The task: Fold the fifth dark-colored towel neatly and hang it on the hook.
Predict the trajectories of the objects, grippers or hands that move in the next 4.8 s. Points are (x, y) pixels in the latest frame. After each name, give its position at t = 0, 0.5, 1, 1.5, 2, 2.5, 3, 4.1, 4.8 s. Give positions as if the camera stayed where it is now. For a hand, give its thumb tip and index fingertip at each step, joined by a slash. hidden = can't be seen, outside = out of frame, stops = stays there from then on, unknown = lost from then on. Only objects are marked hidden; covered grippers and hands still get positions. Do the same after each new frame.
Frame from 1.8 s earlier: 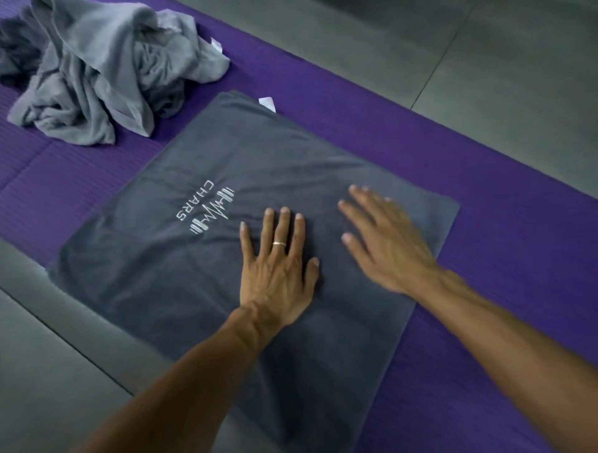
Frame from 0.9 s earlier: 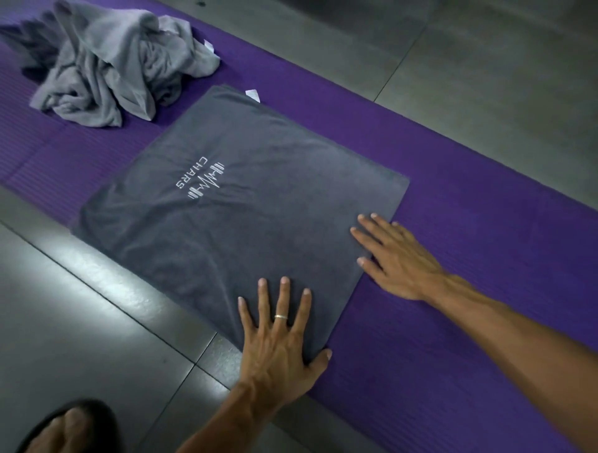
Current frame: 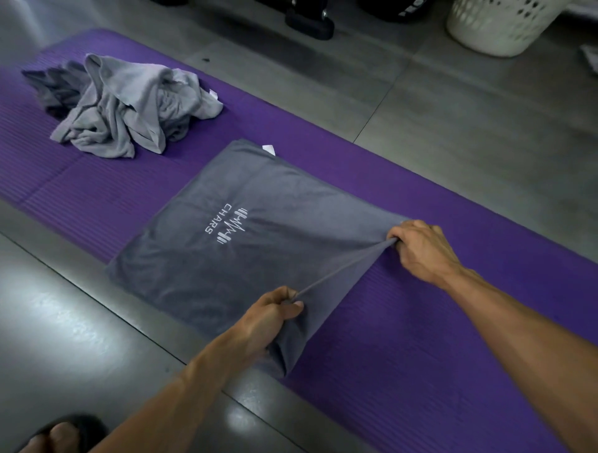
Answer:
dark grey towel with white logo: (257, 241) (248, 242) (236, 244) (239, 240) (238, 243) (226, 236) (225, 235) (300, 273) (303, 267)
left hand: (299, 306)/(297, 309) (211, 262)/(214, 264) (132, 240)/(135, 240) (181, 233)/(181, 220) (215, 231)/(186, 207) (273, 263)/(249, 236) (263, 272)/(249, 250) (286, 295)/(288, 295) (247, 247)/(249, 243)
right hand: (400, 241)/(389, 244) (325, 172)/(319, 173) (233, 153)/(228, 153) (213, 167)/(216, 154) (244, 161)/(245, 141) (293, 183)/(296, 166) (310, 186)/(309, 169) (384, 275)/(393, 276) (351, 224)/(343, 209)

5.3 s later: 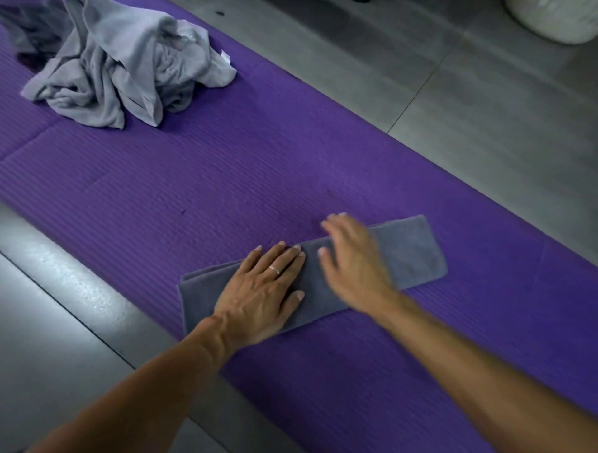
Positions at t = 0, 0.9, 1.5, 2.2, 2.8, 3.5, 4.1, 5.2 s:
dark grey towel with white logo: (313, 276) (314, 279) (310, 274) (332, 283) (355, 295) (343, 295) (358, 281) (500, 259)
left hand: (299, 291)/(297, 260) (257, 342)/(281, 280) (239, 263)/(213, 268) (306, 291)/(309, 268) (315, 312)/(335, 270) (316, 365)/(341, 320) (332, 328)/(344, 299) (386, 283)/(366, 257)
right hand: (322, 248)/(324, 224) (347, 253)/(364, 226) (237, 282)/(248, 290) (366, 270)/(361, 258) (383, 275)/(385, 276) (350, 259)/(344, 231) (377, 343)/(376, 269) (523, 277)/(572, 269)

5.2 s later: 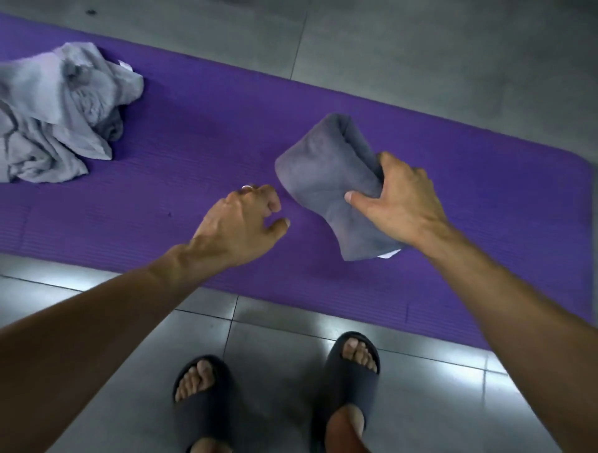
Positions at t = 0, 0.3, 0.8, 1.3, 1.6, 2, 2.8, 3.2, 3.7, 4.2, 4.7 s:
dark grey towel with white logo: (336, 185) (530, 98) hidden hidden hidden hidden hidden hidden hidden hidden hidden
left hand: (288, 219)/(277, 209) (471, 191)/(436, 163) unknown
right hand: (344, 191)/(370, 176) outside unknown

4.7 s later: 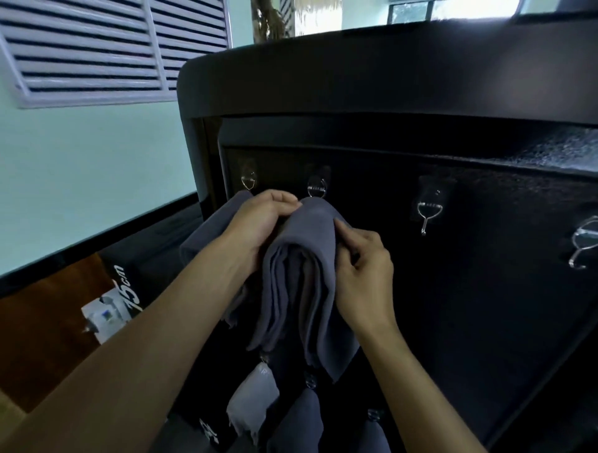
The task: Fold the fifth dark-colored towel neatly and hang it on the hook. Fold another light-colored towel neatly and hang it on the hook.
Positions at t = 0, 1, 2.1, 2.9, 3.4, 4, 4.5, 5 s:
dark grey towel with white logo: (306, 276) (281, 279) (295, 275) hidden hidden hidden hidden hidden
left hand: (299, 209)/(300, 202) (288, 240)/(312, 214) outside unknown
right hand: (341, 238)/(335, 211) (294, 243)/(316, 218) outside/(249, 437) outside unknown

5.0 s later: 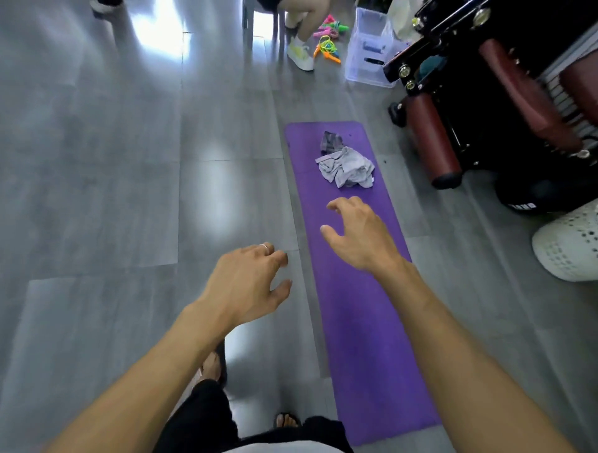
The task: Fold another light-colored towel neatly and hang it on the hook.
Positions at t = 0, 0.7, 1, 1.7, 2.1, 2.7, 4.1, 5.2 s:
light grey towel: (346, 168) (346, 168) (346, 168) (349, 169) (358, 180) (360, 228) (373, 288) (363, 274)
left hand: (290, 281)/(281, 265) (325, 119)/(323, 121) (339, 119)/(339, 120) (337, 164)/(349, 159) (354, 175)/(362, 169) (370, 224)/(378, 221) (361, 258)/(373, 259) (333, 230)/(337, 224)
right hand: (323, 227)/(330, 207) (344, 112)/(350, 109) (357, 120)/(364, 117) (350, 173)/(352, 174) (372, 186)/(373, 182) (378, 239)/(384, 247) (369, 259)/(371, 257) (356, 240)/(358, 239)

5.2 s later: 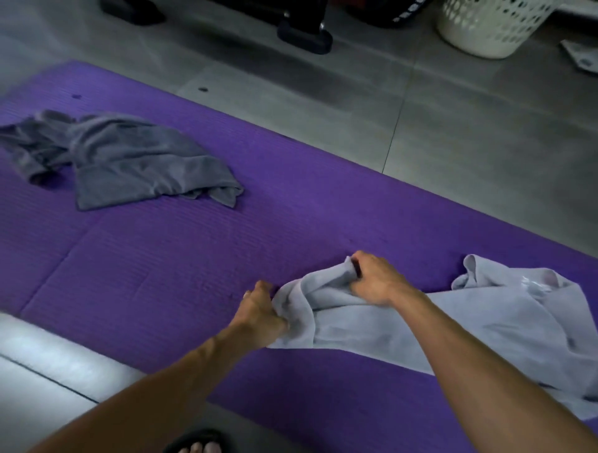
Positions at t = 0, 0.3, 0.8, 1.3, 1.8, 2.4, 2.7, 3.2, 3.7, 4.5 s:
light grey towel: (448, 322) (377, 301) (344, 298) (290, 269) (331, 284) (379, 288) (418, 299) (400, 280) (418, 291) (485, 309)
left hand: (289, 319)/(276, 292) (216, 286)/(214, 238) (232, 273)/(223, 284) (223, 276)/(195, 243) (346, 231)/(357, 214) (403, 247)/(413, 226) (518, 280)/(520, 255) (431, 261)/(442, 261) (483, 258)/(479, 264) (588, 330)/(579, 306)
right hand: (352, 278)/(349, 267) (330, 204)/(338, 210) (319, 219)/(324, 217) (263, 174)/(276, 161) (418, 245)/(427, 230) (553, 276)/(553, 269) (551, 308)/(543, 300) (481, 268)/(471, 251) (502, 270)/(504, 282) outside

